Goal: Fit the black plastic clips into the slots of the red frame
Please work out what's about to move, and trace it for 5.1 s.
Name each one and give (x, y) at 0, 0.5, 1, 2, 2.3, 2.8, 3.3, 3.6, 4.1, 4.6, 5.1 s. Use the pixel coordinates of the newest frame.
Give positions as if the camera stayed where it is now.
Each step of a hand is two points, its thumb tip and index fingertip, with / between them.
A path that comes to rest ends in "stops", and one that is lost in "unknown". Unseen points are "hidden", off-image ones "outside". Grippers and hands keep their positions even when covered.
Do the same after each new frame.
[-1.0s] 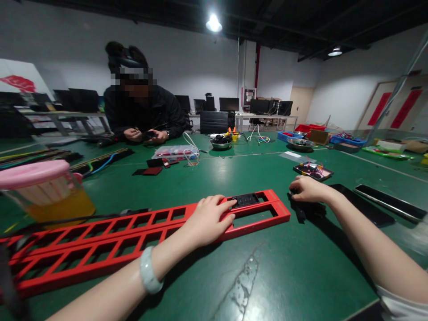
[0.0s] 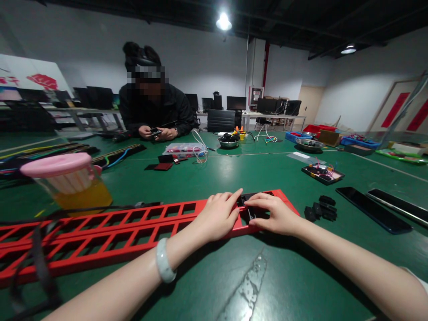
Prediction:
black plastic clip: hidden hidden hidden hidden hidden hidden hidden hidden hidden (307, 206) (295, 185)
right hand: (252, 226)/(242, 206) (251, 227)/(243, 209) (252, 226)/(243, 209) (252, 227)/(244, 210) (251, 227)/(243, 212) (251, 247)/(242, 214) (256, 247)/(243, 214) (256, 240)/(244, 214) (268, 212)/(263, 185) (317, 229)/(297, 204) (293, 193)/(294, 184)

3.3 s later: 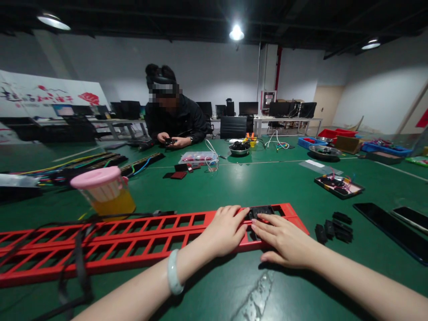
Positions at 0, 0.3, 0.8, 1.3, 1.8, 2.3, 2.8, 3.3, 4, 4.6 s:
black plastic clip: hidden hidden hidden (320, 223) (307, 198) (268, 227) (265, 228) stops
right hand: (263, 265)/(251, 228) (264, 257)/(252, 229) (277, 228)/(272, 199) (331, 250)/(309, 219) (305, 208)/(306, 198) (273, 240)/(263, 219) (270, 239)/(258, 218) stops

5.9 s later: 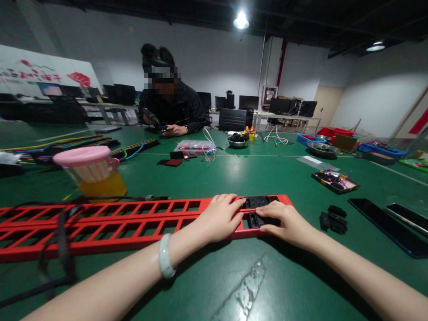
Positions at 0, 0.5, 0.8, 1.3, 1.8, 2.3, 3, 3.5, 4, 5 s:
black plastic clip: hidden hidden hidden hidden (322, 214) (282, 202) (266, 216) stops
right hand: (262, 231)/(254, 215) (263, 236)/(254, 217) (263, 237)/(253, 216) (287, 209)/(289, 203) (328, 225)/(318, 213) (286, 212)/(277, 196) (272, 228)/(260, 209) (271, 227)/(260, 210) (270, 226)/(261, 216) (273, 226)/(264, 217)

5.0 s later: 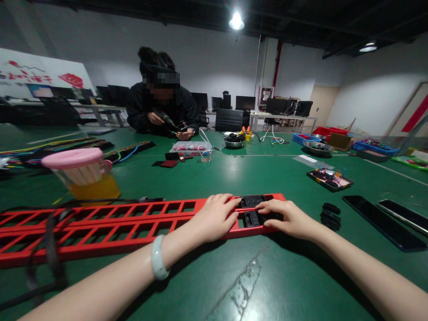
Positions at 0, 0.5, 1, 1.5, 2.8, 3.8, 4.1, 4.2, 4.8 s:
black plastic clip: hidden hidden hidden hidden hidden (326, 214) (311, 209) (305, 206) (279, 197)
right hand: (267, 225)/(259, 216) (266, 226)/(257, 219) (264, 227)/(255, 220) (264, 226)/(259, 219) (267, 228)/(261, 223) (334, 228)/(331, 223) (321, 225)/(322, 225) (317, 224)/(315, 222) (280, 205)/(275, 190)

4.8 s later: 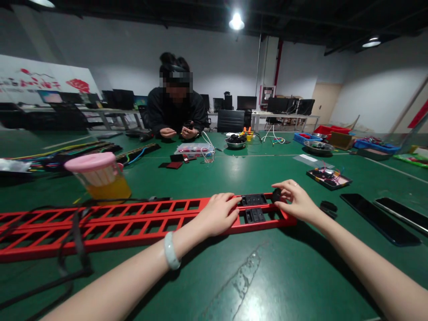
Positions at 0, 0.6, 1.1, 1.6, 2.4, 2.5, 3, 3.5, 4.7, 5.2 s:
black plastic clip: (277, 195) (266, 209) (267, 211) stops
black plastic clip: hidden hidden hidden hidden hidden hidden hidden hidden (319, 209) (305, 191)
left hand: (238, 210)/(243, 199) (239, 219)/(246, 214) (239, 232)/(245, 215) (236, 236)/(245, 216) stops
right hand: (278, 203)/(273, 189) (271, 215)/(262, 199) (272, 212)/(265, 205) (272, 217)/(261, 206) (271, 223)/(262, 208) (272, 223)/(262, 209) (272, 223)/(261, 210) (272, 224)/(267, 216) (321, 211)/(323, 206) (307, 197)/(297, 191)

